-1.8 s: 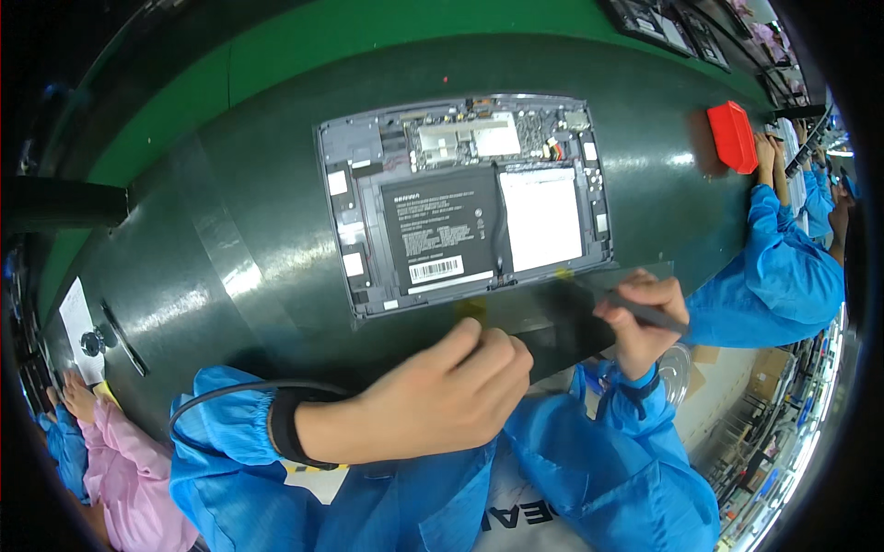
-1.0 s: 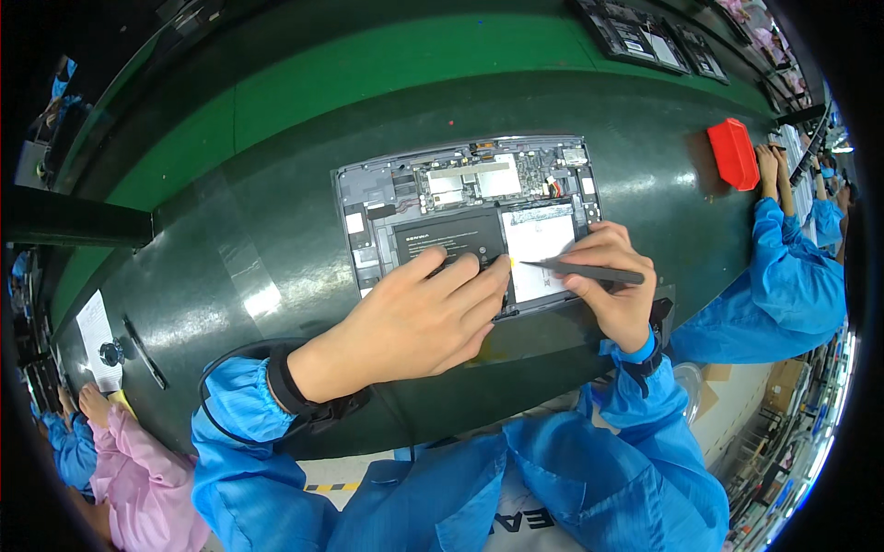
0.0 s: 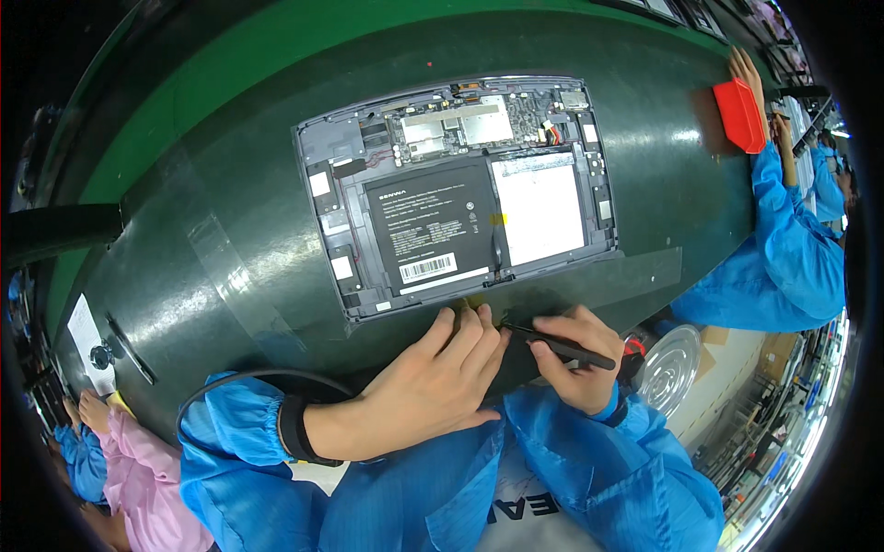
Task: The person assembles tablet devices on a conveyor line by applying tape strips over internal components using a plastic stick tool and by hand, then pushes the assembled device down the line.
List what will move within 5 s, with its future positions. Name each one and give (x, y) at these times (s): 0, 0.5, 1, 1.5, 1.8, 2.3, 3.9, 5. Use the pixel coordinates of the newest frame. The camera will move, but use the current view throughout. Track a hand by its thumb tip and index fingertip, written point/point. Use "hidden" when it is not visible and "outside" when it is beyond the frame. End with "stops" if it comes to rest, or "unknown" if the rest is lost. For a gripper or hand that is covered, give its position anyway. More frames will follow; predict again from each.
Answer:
black tweezers: (564, 346) (702, 280) (580, 50) (558, 68) (565, 62) (582, 77) (701, 112) (665, 128)
open tablet with exposed battery: (459, 193) (459, 193) (459, 193) (459, 193) (459, 193) (477, 181) outside outside
open tablet with exposed battery: outside outside outside outside outside outside outside (559, 147)
small yellow tape strip: hidden hidden (554, 111) (547, 145) hidden hidden hidden hidden
left hand: (487, 416)/(495, 331) (497, 397)/(503, 327) (545, 210)/(569, 149) (540, 219)/(561, 162) (545, 218)/(568, 157) (352, 238)/(288, 162) outside (563, 218)/(587, 184)
right hand: (532, 343)/(539, 321) (689, 286)/(699, 262) (586, 55)/(575, 16) (560, 82)/(554, 38) (560, 78)/(560, 37) (580, 91)/(573, 68) (690, 120)/(707, 83) (665, 137)/(675, 122)

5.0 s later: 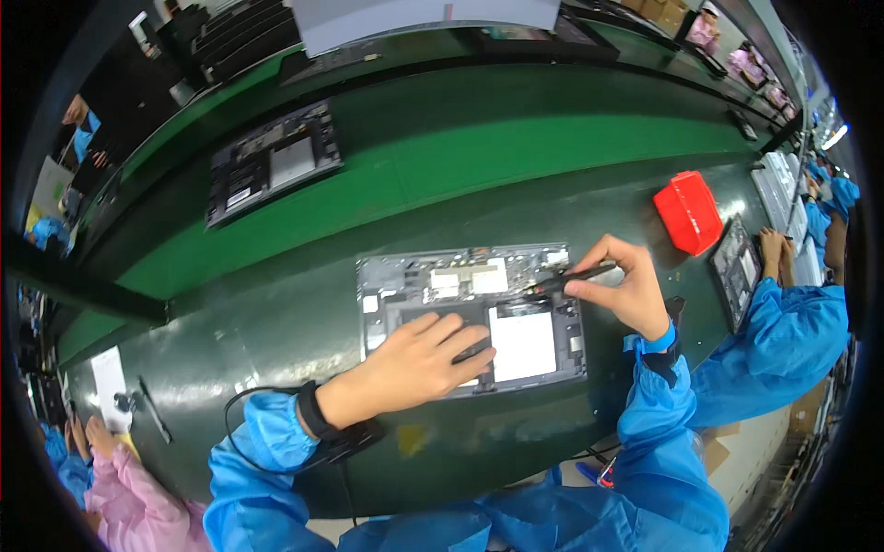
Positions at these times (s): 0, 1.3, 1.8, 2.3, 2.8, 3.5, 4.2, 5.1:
black tweezers: (569, 279) (514, 302) (522, 296) (519, 295) (502, 299) (535, 289) (538, 284) (539, 283)
left hand: (472, 374)/(487, 348) (477, 382)/(485, 336) (486, 378)/(496, 331) (486, 371)/(497, 327) (469, 377)/(482, 333) stops
right hand: (569, 288)/(579, 270) (528, 313)/(523, 292) (535, 308)/(533, 288) (535, 307)/(532, 286) (517, 311)/(516, 293) (517, 295)/(532, 293) (516, 291)/(527, 293) (515, 293)/(523, 291)

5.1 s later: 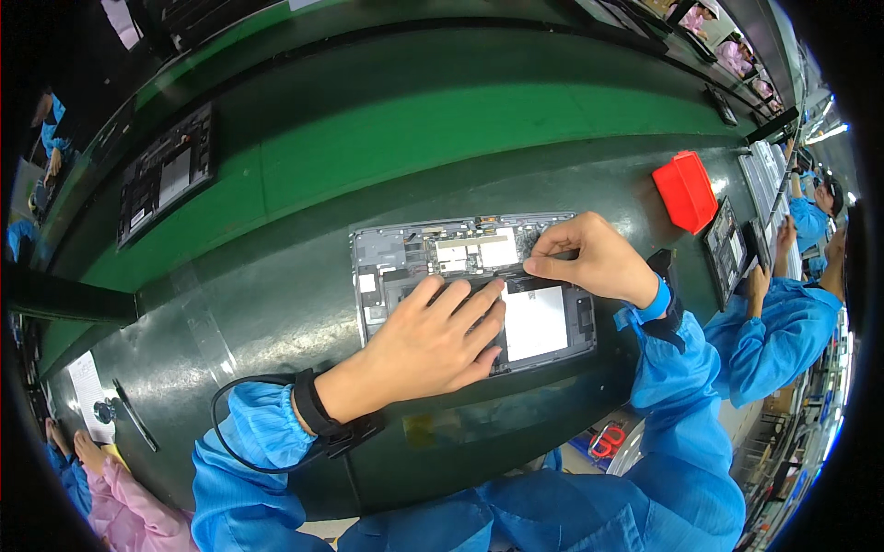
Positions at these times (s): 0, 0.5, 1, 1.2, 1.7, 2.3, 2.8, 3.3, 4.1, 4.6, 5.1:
black tweezers: (552, 257) (560, 248) (520, 226) (533, 297) (528, 303) (566, 428) (563, 413) (544, 395) (537, 404) (596, 381) (582, 322)
small yellow tape strip: hidden hidden hidden hidden hidden hidden hidden hidden hidden (517, 373) (507, 317)
left hand: (483, 351)/(495, 306) (480, 349)/(492, 300) (473, 336)/(496, 300) (466, 331)/(495, 301) (476, 357)/(496, 299) (492, 427)/(482, 424) (473, 399)/(503, 370) (460, 472)/(457, 445) (457, 461)/(461, 434) (475, 460)/(475, 443) (473, 382)/(499, 336)
right hand: (528, 268)/(535, 265) (534, 255)/(542, 251) (504, 260)/(524, 224) (531, 283)/(517, 266) (528, 290)/(510, 271) (537, 436)/(548, 413) (537, 422)/(549, 403) (535, 401)/(543, 391) (509, 402)/(521, 384) (585, 394)/(595, 366) (563, 331)/(572, 313)

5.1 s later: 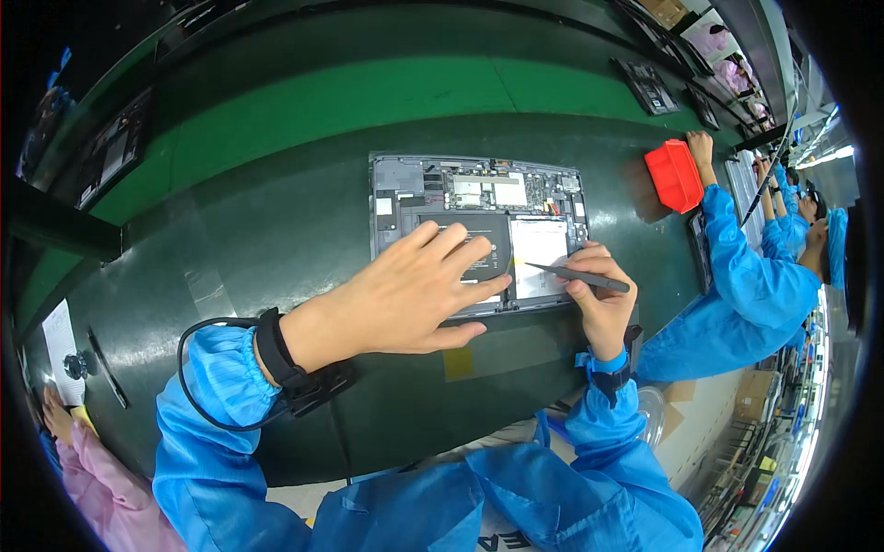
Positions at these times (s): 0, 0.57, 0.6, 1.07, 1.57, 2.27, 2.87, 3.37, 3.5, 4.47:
black tweezers: (580, 276) (583, 274) (588, 276) (534, 341) (510, 372) (540, 241) (552, 152) (549, 153) (554, 149) (590, 149)
open tablet with exposed battery: (479, 232) (479, 232) (479, 232) (479, 232) (479, 232) (479, 232) (479, 232) (479, 232) (479, 232) (367, 93)
left hand: (476, 326)/(505, 279) (479, 335)/(502, 282) (479, 337)/(503, 282) (461, 364)/(509, 281) (458, 365)/(505, 285) (540, 273)/(537, 199) (533, 270)/(553, 221) (532, 269)/(553, 226) (528, 269)/(550, 224) (303, 88)/(292, 66)
right hand: (562, 283)/(570, 268) (559, 283)/(566, 272) (562, 282)/(568, 272) (513, 345)/(516, 334) (489, 368)/(497, 346) (661, 214)/(668, 174) (555, 153)/(557, 116) (549, 159)/(556, 119) (554, 153)/(566, 116) (597, 152)/(594, 138)

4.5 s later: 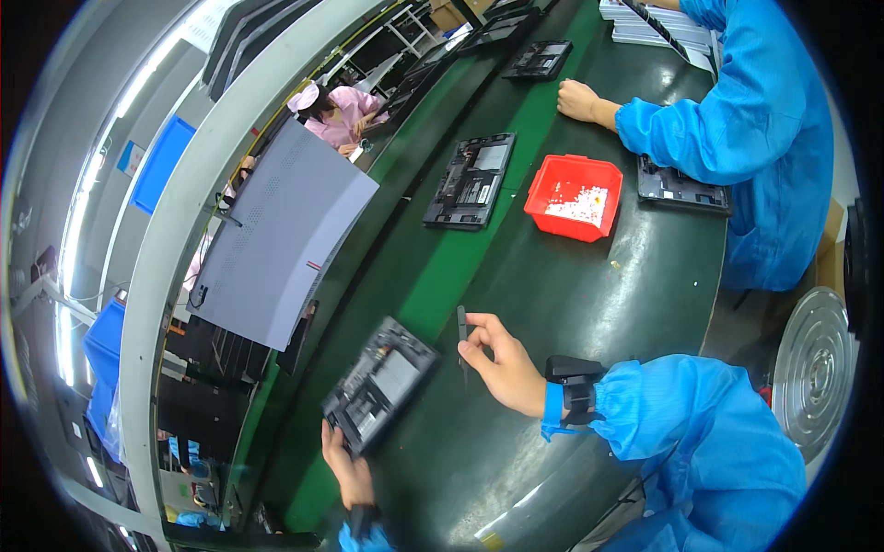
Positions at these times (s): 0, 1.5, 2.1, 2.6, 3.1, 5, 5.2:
black tweezers: (463, 342) (468, 370) (477, 379) (504, 432) (494, 436) (504, 425) (502, 427)
open tablet with exposed battery: (380, 386) (314, 428) stops
open tablet with exposed battery: (470, 181) (471, 447) (485, 454) stops
left hand: (339, 429)/(328, 416) (415, 493)/(415, 478) (514, 507)/(501, 481) (491, 484)/(486, 465) (493, 487)/(487, 464) (495, 489)/(488, 463) (497, 485)/(493, 458)
right hand: (462, 345)/(465, 321) (466, 365)/(464, 343) (471, 375)/(466, 348) (528, 428)/(511, 418) (508, 433)/(495, 420) (515, 419)/(516, 410) (512, 426)/(510, 417)

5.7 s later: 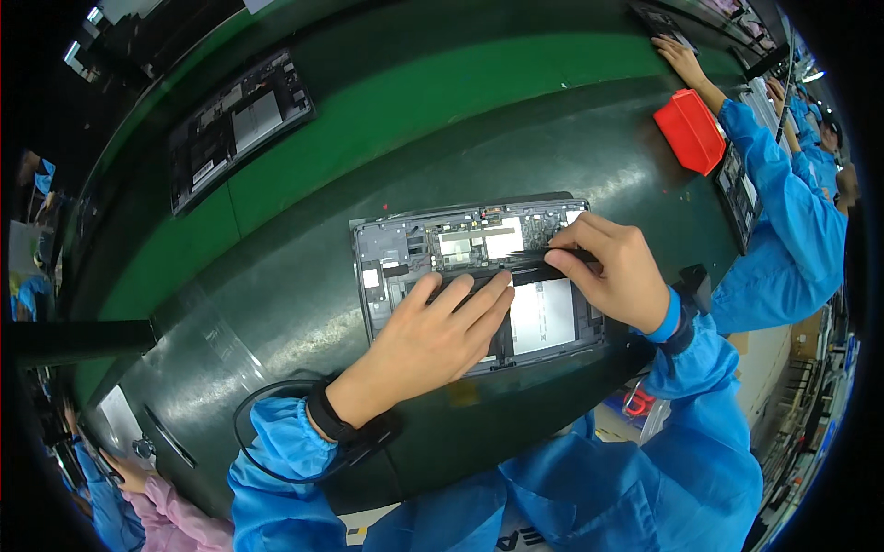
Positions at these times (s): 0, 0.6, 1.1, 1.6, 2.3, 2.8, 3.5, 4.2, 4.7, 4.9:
black tweezers: (536, 255) (546, 251) (549, 246) (551, 244) (509, 213) (529, 292) (569, 400) (531, 381) (573, 376) (623, 318)
small yellow tape strip: hidden hidden hidden hidden hidden hidden hidden hidden (497, 360) (554, 310)
right hand: (550, 259)/(560, 252) (552, 249)/(568, 251) (557, 242)/(570, 247) (556, 239)/(568, 244) (511, 253)/(526, 227) (543, 277)/(510, 258) (540, 406)/(545, 386) (501, 386)/(517, 372) (535, 382)/(557, 358) (593, 326)/(610, 305)

